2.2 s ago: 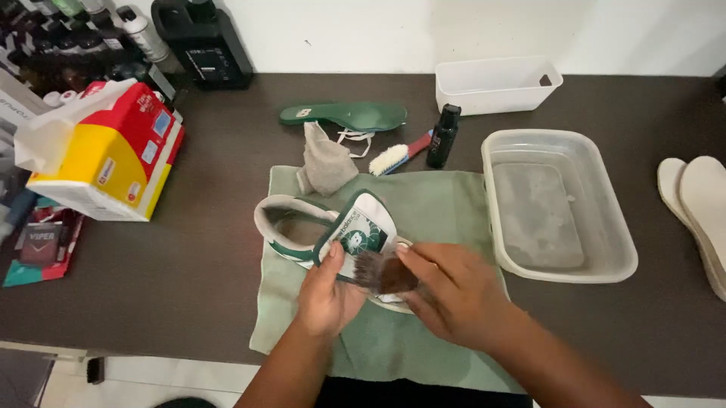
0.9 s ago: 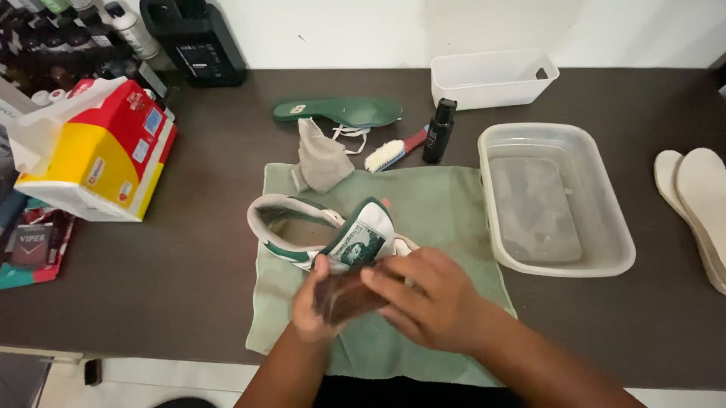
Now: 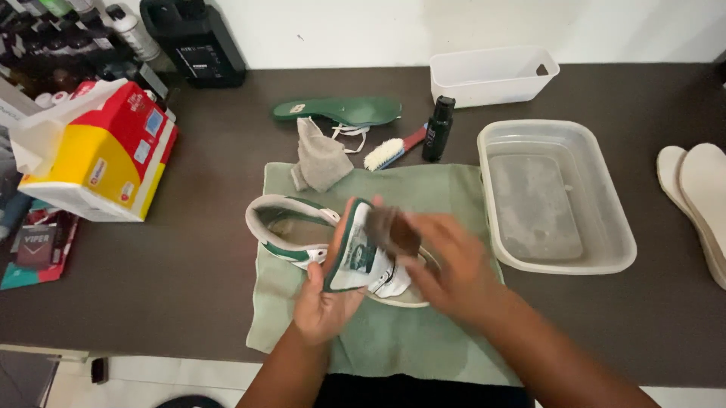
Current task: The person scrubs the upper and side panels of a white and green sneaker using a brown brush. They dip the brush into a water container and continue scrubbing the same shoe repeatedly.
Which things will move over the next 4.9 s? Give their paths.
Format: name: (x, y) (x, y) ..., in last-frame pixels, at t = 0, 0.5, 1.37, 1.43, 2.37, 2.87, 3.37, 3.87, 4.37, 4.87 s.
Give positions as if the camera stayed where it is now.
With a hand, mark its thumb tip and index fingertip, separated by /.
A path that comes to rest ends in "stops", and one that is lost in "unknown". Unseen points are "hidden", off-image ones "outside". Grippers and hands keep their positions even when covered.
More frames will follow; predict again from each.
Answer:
brown wooden shoe brush: (394, 232) (357, 280) (382, 255) (390, 224) (384, 254) (369, 265) (357, 297) (370, 255) (363, 283) (378, 248)
left hand: (314, 258)/(358, 202) (318, 263)/(359, 206) (328, 265)/(359, 206) (331, 264)/(361, 204) (329, 274)/(369, 213) (329, 270)/(366, 213) (328, 267)/(357, 209) (327, 268)/(353, 209) (306, 274)/(345, 209) (309, 266)/(345, 205)
right hand: (402, 265)/(406, 223) (387, 298)/(379, 256) (395, 283)/(393, 250) (395, 252)/(409, 211) (394, 279)/(399, 239) (386, 284)/(391, 247) (379, 305)/(373, 281) (382, 283)/(390, 249) (385, 294)/(382, 262) (389, 275)/(392, 239)

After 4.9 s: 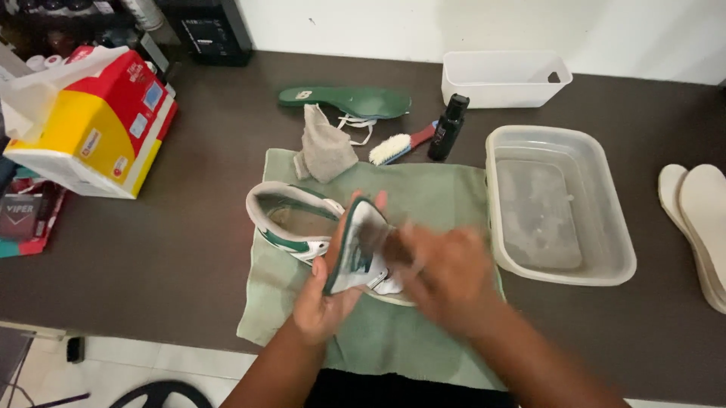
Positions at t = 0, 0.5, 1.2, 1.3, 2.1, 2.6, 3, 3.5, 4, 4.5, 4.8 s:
brown wooden shoe brush: (387, 244) (365, 295) (373, 270) (398, 223) (344, 321) (401, 222) (382, 259) (369, 279) (370, 269) (379, 260) (356, 298)
left hand: (321, 257)/(359, 198) (321, 262)/(361, 202) (325, 262)/(363, 201) (329, 260)/(364, 202) (333, 265)/(372, 204) (339, 272)/(373, 208) (337, 272)/(371, 205) (350, 233)/(384, 206) (332, 272)/(366, 223) (327, 273)/(363, 207) (321, 282)/(374, 217)
right hand: (396, 272)/(402, 237) (387, 300)/(384, 270) (391, 291)/(395, 266) (397, 266)/(412, 230) (379, 321)/(377, 297) (392, 272)/(409, 235) (386, 283)/(403, 245) (387, 295)/(390, 266) (381, 290)/(393, 276) (395, 288)/(400, 264) (381, 304)/(377, 292)

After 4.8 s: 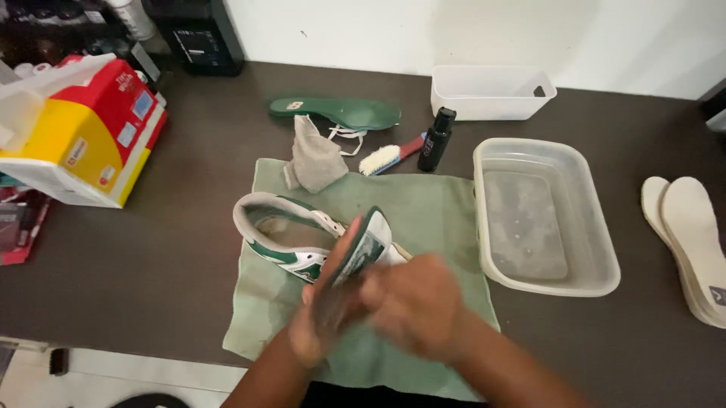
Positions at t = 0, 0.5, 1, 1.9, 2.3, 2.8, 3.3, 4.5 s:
brown wooden shoe brush: (344, 306) (364, 264) (385, 246) (350, 288) (441, 213) (441, 219) (384, 269) (366, 281)
left hand: (308, 290)/(363, 225) (305, 296)/(353, 223) (297, 309)/(359, 235) (310, 306)/(357, 244) (324, 276)/(351, 217) (347, 254)/(347, 209) (331, 250)/(352, 230) (333, 257)/(336, 277)
right hand: (368, 312)/(365, 300) (381, 290)/(395, 253) (376, 287)/(398, 262) (366, 300)/(376, 264) (428, 247)/(462, 206) (435, 252)/(462, 211) (401, 268)/(384, 258) (360, 325)/(370, 267)

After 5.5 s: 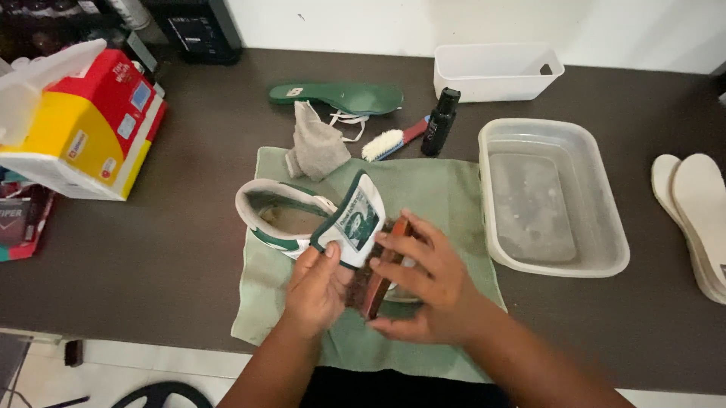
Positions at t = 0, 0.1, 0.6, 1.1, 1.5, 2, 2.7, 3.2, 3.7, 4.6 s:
white and green sneaker: (331, 236) (334, 234) (332, 235) (335, 237) (336, 234) (340, 229) (344, 232) (343, 233) stops
brown wooden shoe brush: (380, 269) (394, 253) (382, 260) (402, 233) (409, 221) (380, 255) (413, 215) (379, 268) (425, 211) (405, 239)
left hand: (335, 243)/(355, 232) (332, 242)/(355, 222) (335, 248)/(354, 225) (349, 262)/(366, 230) (354, 265)/(367, 211) (344, 267)/(369, 207) (351, 269)/(383, 217) (340, 258)/(379, 219) (340, 254)/(380, 222) (334, 249)/(370, 222)
right hand: (369, 318)/(376, 255) (379, 301)/(389, 241) (370, 302)/(385, 244) (379, 292)/(394, 233) (377, 275)/(402, 222) (370, 309)/(380, 256) (392, 273)/(412, 214) (377, 314)/(375, 267) (394, 269)/(418, 209) (386, 285)/(390, 239)

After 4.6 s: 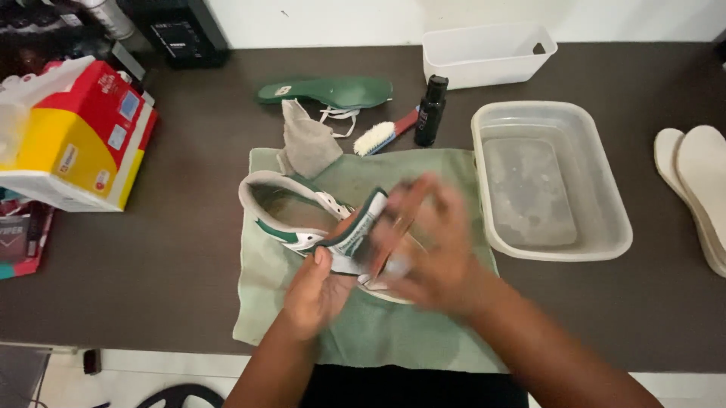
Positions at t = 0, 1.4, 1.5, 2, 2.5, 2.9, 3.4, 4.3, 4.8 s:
brown wooden shoe brush: (392, 232) (410, 212) (382, 251) (387, 249) (381, 253) (361, 281) (397, 218) (370, 259) (359, 257)
left hand: (323, 246)/(360, 217) (305, 232)/(348, 206) (302, 230)/(349, 207) (297, 228)/(340, 200) (295, 228)/(338, 201) (294, 228)/(341, 201) (298, 226)/(340, 196) (298, 231)/(337, 202) (310, 252)/(344, 215)
right hand: (375, 280)/(376, 234) (371, 264)/(378, 220) (370, 286)/(366, 245) (375, 296)/(368, 255) (366, 289)/(364, 252) (356, 322)/(346, 280) (369, 270)/(374, 226) (362, 303)/(354, 257) (352, 302)/(352, 246)

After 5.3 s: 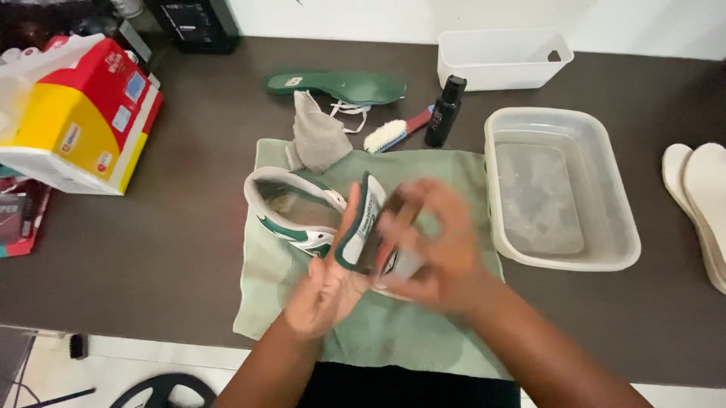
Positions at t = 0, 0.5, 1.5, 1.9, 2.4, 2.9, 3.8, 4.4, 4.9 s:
white and green sneaker: (337, 231) (335, 230) (344, 229) (347, 230) (342, 232) (349, 235) (351, 230) (356, 230) (357, 231)
brown wooden shoe brush: (392, 233) (368, 275) (371, 273) (388, 251) (438, 261) (504, 224) (562, 197) (546, 210) (544, 217)
left hand: (317, 258)/(358, 191) (323, 266)/(330, 268) (346, 238)/(381, 216) (336, 254)/(372, 192) (329, 239)/(366, 212) (323, 236)/(372, 198) stops
right hand: (376, 294)/(373, 238) (365, 321)/(356, 270) (363, 322)/(354, 279) (385, 293)/(375, 247) (427, 337)/(442, 253) (471, 284)/(526, 212) (540, 227)/(571, 175) (524, 238)/(548, 197) (521, 237)/(541, 208)

